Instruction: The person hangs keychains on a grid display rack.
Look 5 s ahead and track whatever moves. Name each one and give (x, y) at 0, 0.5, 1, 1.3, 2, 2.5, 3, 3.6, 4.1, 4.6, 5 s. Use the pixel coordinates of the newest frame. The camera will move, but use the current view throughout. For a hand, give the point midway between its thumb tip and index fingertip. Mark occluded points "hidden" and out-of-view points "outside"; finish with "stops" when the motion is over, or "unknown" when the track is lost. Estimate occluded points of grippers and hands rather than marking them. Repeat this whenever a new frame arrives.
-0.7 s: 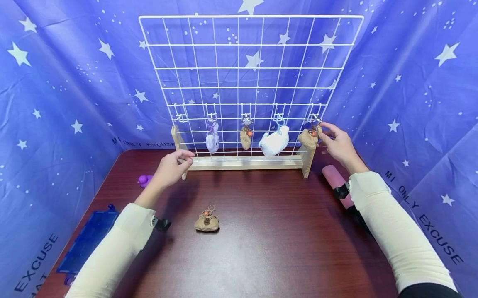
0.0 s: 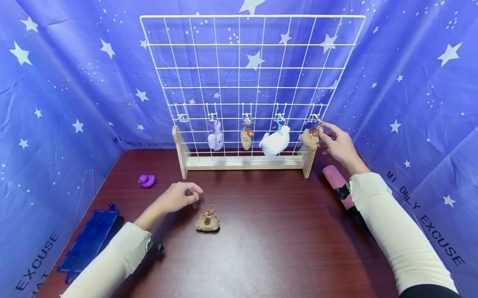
brown plush capybara keychain: (208, 223) (209, 223) (213, 224) (212, 224) (213, 223) (212, 223) (211, 220) (206, 202) (196, 180) (193, 166) (191, 155)
left hand: (202, 197) (207, 213) (209, 216) (210, 215) (211, 215) (207, 213) (207, 202) (205, 183) (196, 163) (192, 147) (187, 135)

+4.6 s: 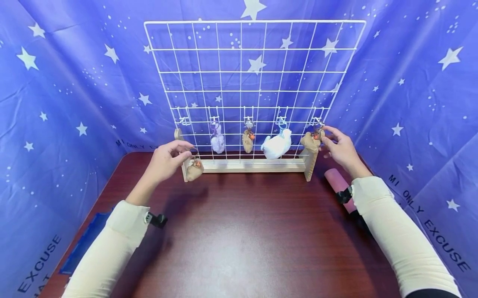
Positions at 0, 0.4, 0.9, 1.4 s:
brown plush capybara keychain: (195, 169) (193, 158) (187, 147) (187, 143)
left hand: (194, 150) (189, 138) (183, 125) (184, 123)

